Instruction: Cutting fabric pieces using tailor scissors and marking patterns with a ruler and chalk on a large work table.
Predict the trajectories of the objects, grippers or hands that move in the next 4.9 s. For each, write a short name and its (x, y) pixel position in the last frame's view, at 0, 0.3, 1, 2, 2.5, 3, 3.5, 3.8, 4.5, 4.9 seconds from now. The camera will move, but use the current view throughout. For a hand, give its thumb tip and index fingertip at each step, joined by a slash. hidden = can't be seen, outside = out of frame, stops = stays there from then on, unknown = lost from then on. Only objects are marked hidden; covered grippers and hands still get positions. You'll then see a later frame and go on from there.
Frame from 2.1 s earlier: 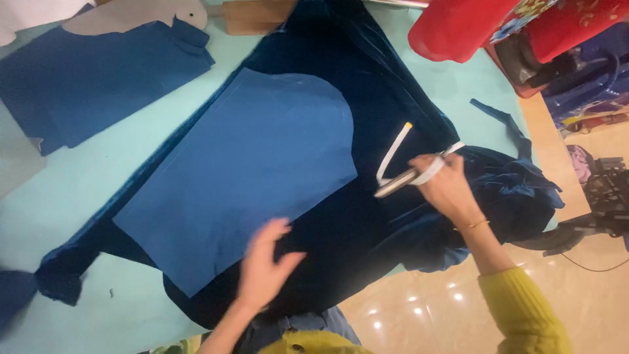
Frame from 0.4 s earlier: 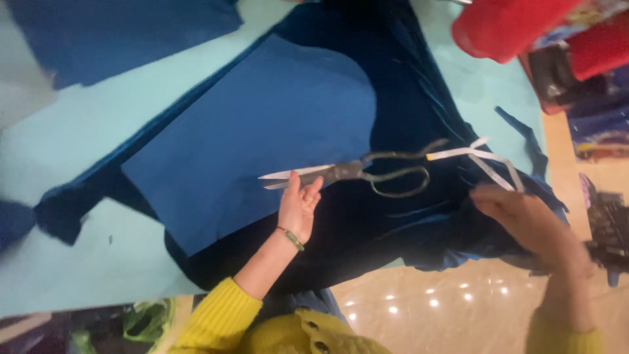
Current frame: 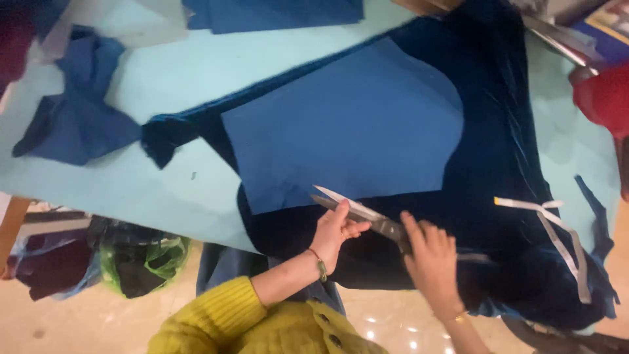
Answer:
large black tailor scissors: (383, 225) (353, 249) (180, 227) (151, 172) (136, 145) (148, 124) (149, 124) (162, 116) (188, 110) (198, 110)
long blue velvet strip: (185, 122) (185, 122) (193, 118) (189, 122) (192, 110) (183, 113) (183, 110) stops
left hand: (345, 200)/(347, 216) (303, 216)/(313, 201) (178, 124)/(179, 126) (177, 121)/(182, 122) (180, 98)/(176, 103) (172, 101)/(167, 104) (170, 99)/(167, 103) stops
right hand: (407, 250)/(408, 213) (342, 268)/(353, 243) (183, 233)/(170, 235) (141, 170)/(146, 168) (130, 142)/(139, 140) (140, 121)/(141, 122) (143, 118)/(140, 119) (154, 111)/(153, 115) (180, 101)/(173, 109) (192, 102)/(180, 111)

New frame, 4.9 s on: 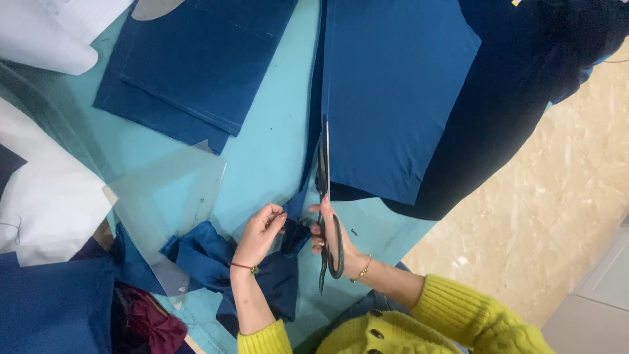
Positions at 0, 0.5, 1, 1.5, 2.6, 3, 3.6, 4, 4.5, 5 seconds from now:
large black tailor scissors: (324, 195) (327, 181) (329, 162) (330, 146) (331, 114) (329, 102) (330, 78) (331, 68) (331, 62) (332, 58)
long blue velvet strip: (294, 206) (292, 207) (309, 161) (310, 153) (300, 152) (298, 148) stops
left hand: (284, 215)/(285, 219) (282, 216)/(285, 219) (315, 153)/(306, 138) (309, 146)/(306, 141) (296, 147)/(296, 143) (295, 147)/(293, 143) stops
right hand: (321, 196)/(309, 212) (327, 175)/(312, 196) (326, 160)/(311, 181) (327, 144)/(315, 166) (329, 105)/(316, 133) (329, 90)/(316, 121) (332, 63)/(313, 95) (332, 53)/(315, 88) (332, 47)/(317, 85) (332, 44)/(319, 82)

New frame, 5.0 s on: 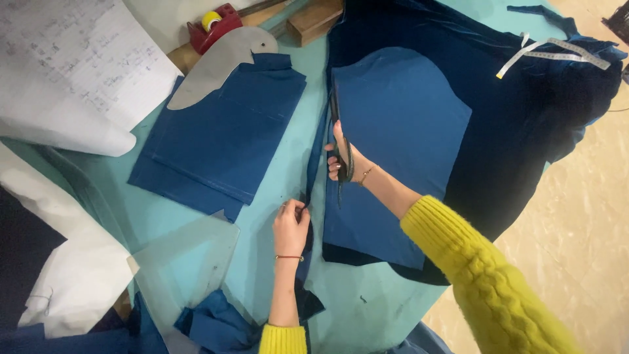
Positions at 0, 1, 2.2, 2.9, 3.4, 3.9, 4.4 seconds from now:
large black tailor scissors: (337, 130) (336, 117) (486, 344) outside outside outside (455, 344)
long blue velvet strip: (306, 208) (307, 210) (293, 184) (286, 205) stops
left hand: (304, 211)/(302, 208) (305, 210)/(303, 209) (337, 207)/(326, 186) (467, 222)/(457, 193) (396, 299)/(385, 277) (401, 303)/(395, 287) (421, 268)/(423, 257)
right hand: (337, 120)/(326, 148) (338, 103)/(323, 133) outside/(468, 338) outside outside outside (468, 351)/(435, 351)

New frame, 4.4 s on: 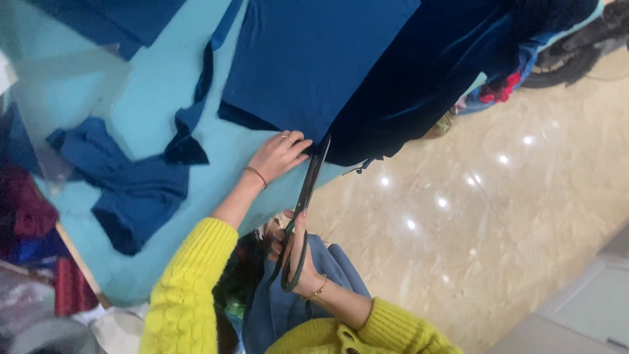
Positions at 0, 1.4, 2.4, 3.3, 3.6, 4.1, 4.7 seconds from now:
large black tailor scissors: (300, 210) (295, 179) (307, 158) (325, 139) (326, 135) (329, 135) (338, 102)
left hand: (306, 154)/(309, 142) (305, 149)/(309, 148) (303, 148)/(308, 145) (301, 137)/(304, 136) (298, 133)/(304, 132) (297, 133)/(303, 132) (288, 138)/(291, 135)
right hand: (304, 213)/(284, 218) (293, 180)/(273, 187) (304, 154)/(286, 165) (320, 126)/(308, 144) (323, 121)/(308, 139) (324, 126)/(309, 145) (336, 85)/(336, 115)

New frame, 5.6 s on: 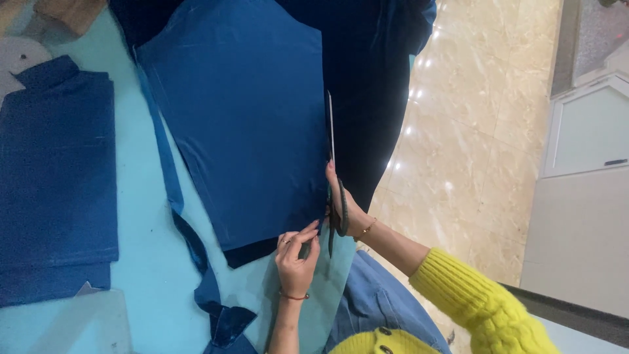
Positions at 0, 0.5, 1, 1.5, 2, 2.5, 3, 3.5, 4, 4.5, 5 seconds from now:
large black tailor scissors: (332, 167) (335, 162) (335, 162) (336, 140) (335, 125) (333, 113) (332, 107) (334, 97) (333, 91) (333, 89) (362, 127)
right hand: (329, 165)/(332, 172) (332, 157)/(327, 189) (332, 154)/(323, 171) (330, 134)/(316, 158) (330, 116)/(335, 151) (331, 104)/(332, 141) (329, 96)/(332, 130) (329, 83)/(334, 116) (329, 78)/(331, 110) (328, 77)/(332, 107) (350, 124)/(353, 139)

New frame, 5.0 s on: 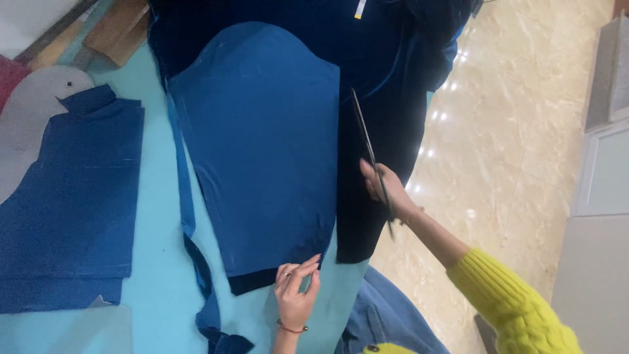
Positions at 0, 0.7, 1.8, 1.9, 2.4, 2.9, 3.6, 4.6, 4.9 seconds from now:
large black tailor scissors: (374, 163) (374, 183) (427, 206) (432, 206) (415, 253) (404, 257) (387, 257) (375, 253) (377, 246)
left hand: (316, 267)/(319, 265) (359, 222)/(360, 213) (331, 270)/(327, 274) (337, 269)/(328, 274) (342, 269)/(335, 267) (343, 268)/(335, 267) (338, 272)/(336, 270) (298, 283)/(290, 278) (301, 274)/(294, 274)
right hand: (361, 160)/(364, 174) (389, 194)/(382, 179) (411, 220)/(412, 228) (416, 223)/(413, 231) (430, 262)/(400, 255) (413, 266)/(389, 260) (398, 263)/(380, 262) (415, 266)/(379, 254) (416, 254)/(384, 243)

